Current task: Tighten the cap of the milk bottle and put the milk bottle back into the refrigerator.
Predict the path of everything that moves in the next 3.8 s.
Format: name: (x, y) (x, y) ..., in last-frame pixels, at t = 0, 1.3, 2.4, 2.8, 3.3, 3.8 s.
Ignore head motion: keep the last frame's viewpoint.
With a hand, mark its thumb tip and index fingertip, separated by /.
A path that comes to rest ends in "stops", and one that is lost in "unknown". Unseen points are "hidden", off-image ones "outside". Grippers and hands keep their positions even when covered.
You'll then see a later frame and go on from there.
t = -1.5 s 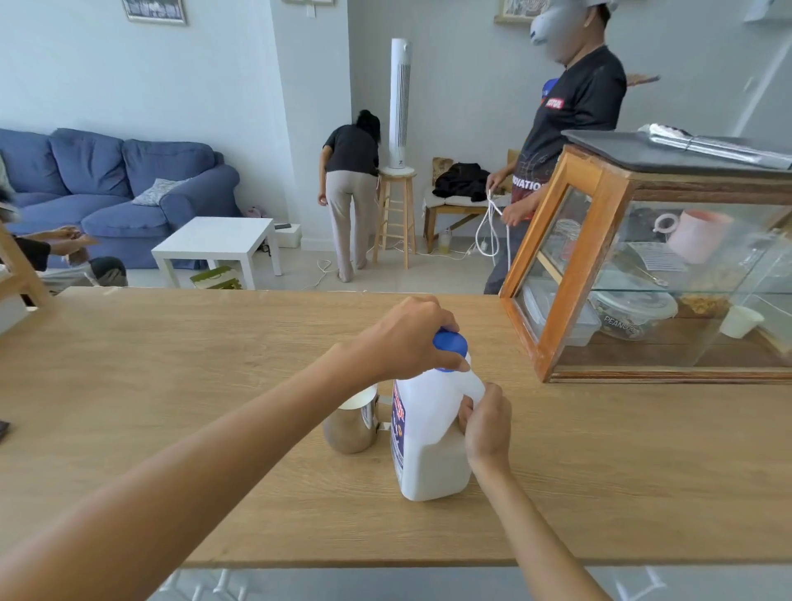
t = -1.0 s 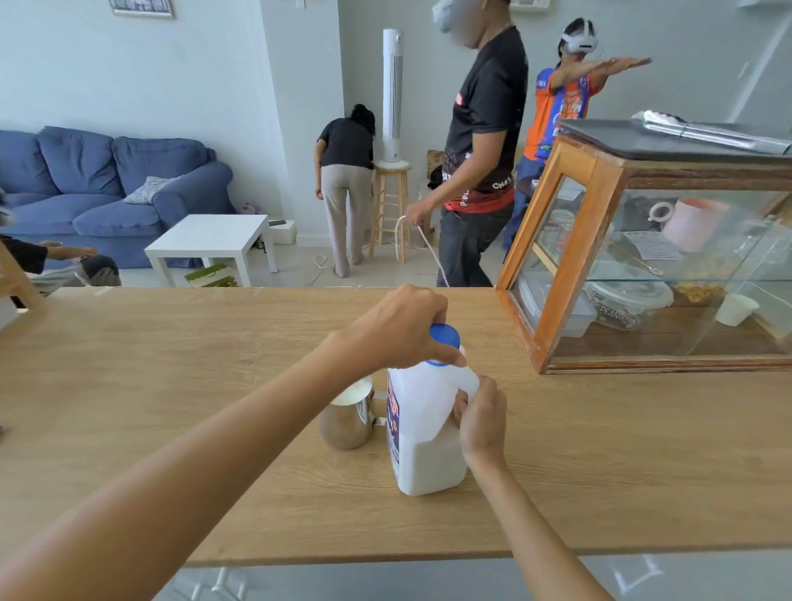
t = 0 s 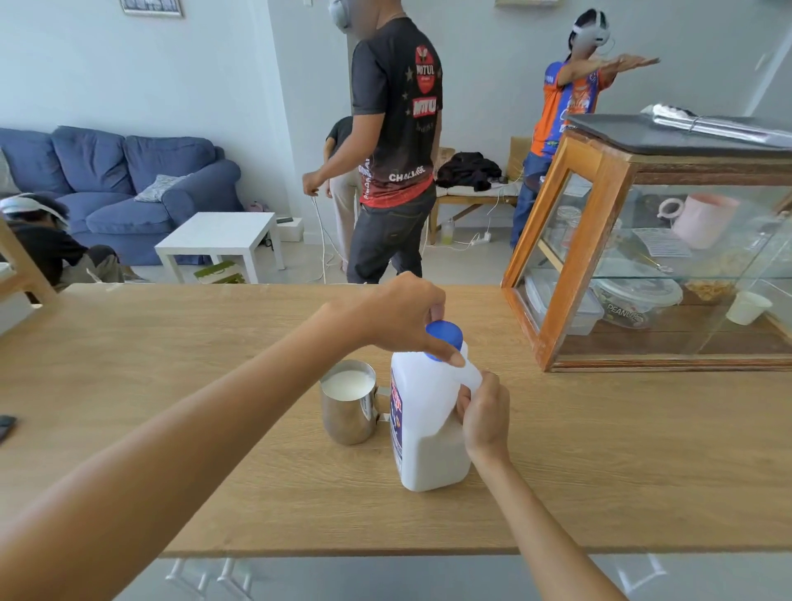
white plastic milk bottle: (431, 418) (433, 417) (133, 570) outside hidden hidden
blue bottle cap: (444, 335) (444, 340) (123, 424) outside hidden hidden
left hand: (461, 359)/(434, 321) (387, 338)/(403, 351) outside outside unknown
right hand: (479, 378)/(468, 394) (472, 361)/(480, 383) (115, 475)/(154, 511) outside unknown

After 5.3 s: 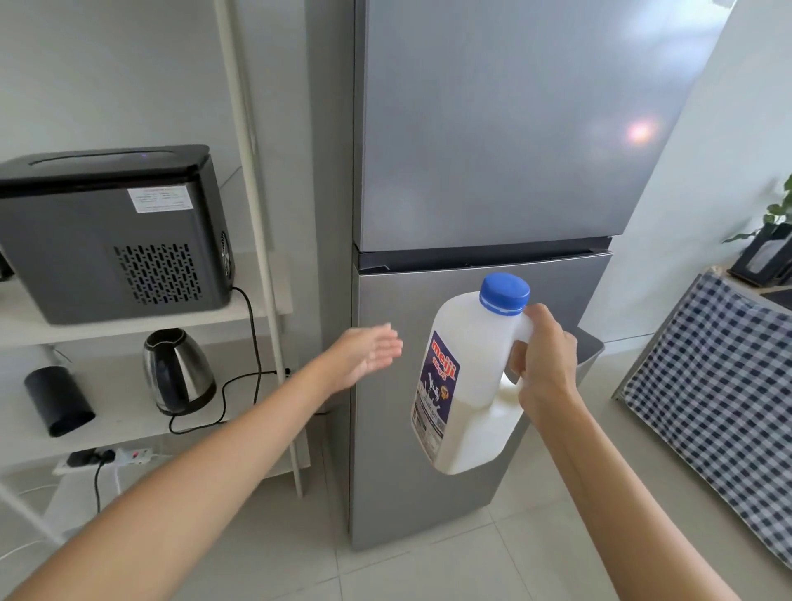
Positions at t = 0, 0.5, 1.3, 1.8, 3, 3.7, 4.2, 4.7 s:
white plastic milk bottle: (471, 380) (510, 404) (529, 419) (543, 426) (723, 570) outside outside outside
blue bottle cap: (505, 292) (542, 318) (557, 339) (571, 346) outside outside outside outside
gray lower refrigerator door: (452, 403) (451, 395) (458, 399) (458, 402) (524, 455) (597, 472) (615, 460) (605, 448)
left hand: (391, 328)/(399, 338) (405, 282)/(403, 258) (407, 275)/(402, 265) (410, 278)/(404, 268) (666, 413)/(632, 393) outside outside outside
right hand: (523, 317)/(537, 337) (558, 342)/(577, 359) (575, 359)/(596, 378) (588, 365)/(612, 386) outside outside outside outside

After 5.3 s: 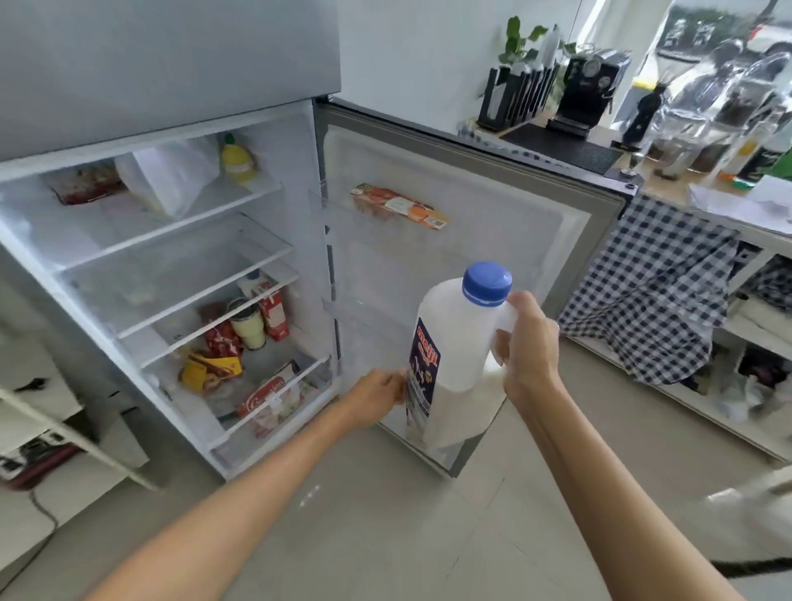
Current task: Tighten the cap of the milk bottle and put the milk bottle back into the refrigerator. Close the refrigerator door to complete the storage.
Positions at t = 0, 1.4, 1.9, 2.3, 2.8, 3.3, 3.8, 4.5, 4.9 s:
white plastic milk bottle: (458, 361) (345, 364) (355, 361) (383, 362) (381, 365) (380, 364) (372, 364) (380, 384) (380, 384)
blue bottle cap: (486, 283) (345, 355) (354, 356) (389, 347) (389, 350) (389, 350) (382, 346) stops
left hand: (406, 368)/(414, 397) (352, 355)/(352, 361) (359, 361)/(353, 359) (364, 349)/(369, 361) (362, 358)/(369, 370) (362, 356)/(368, 368) (356, 360)/(351, 354) (278, 334)/(267, 304) (278, 256)/(259, 209)
right hand: (505, 300)/(524, 325) (362, 340)/(354, 355) (366, 341)/(362, 345) unknown

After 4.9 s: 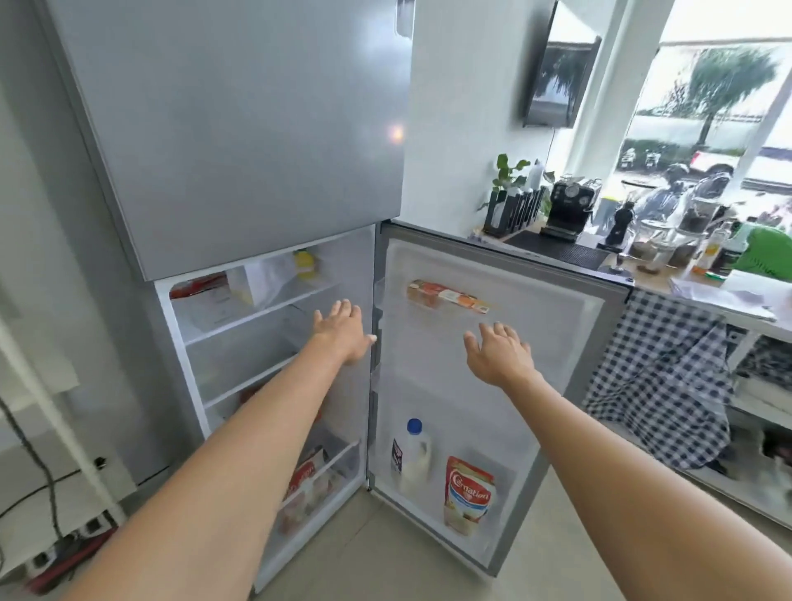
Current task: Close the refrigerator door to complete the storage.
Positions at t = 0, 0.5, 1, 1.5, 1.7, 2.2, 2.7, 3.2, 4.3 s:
gray lower refrigerator door: (476, 397) (491, 405) (512, 392) (529, 401) (530, 410) (467, 421) (402, 427) (340, 403) (318, 396)
left hand: (372, 332)/(354, 300) (468, 296)/(443, 263) (568, 298)/(541, 265) (563, 300)/(565, 264) (545, 314)/(559, 274) (455, 335)/(472, 295) (320, 373)/(305, 315) (251, 348)/(220, 303) (217, 324)/(185, 284)
right hand: (469, 333)/(484, 323) (601, 294)/(613, 284) (645, 309)/(634, 276) (646, 324)/(620, 296) (636, 325)/(597, 311) (506, 340)/(462, 310) (380, 352)/(345, 302) (301, 335)/(269, 285) (277, 300)/(266, 269)

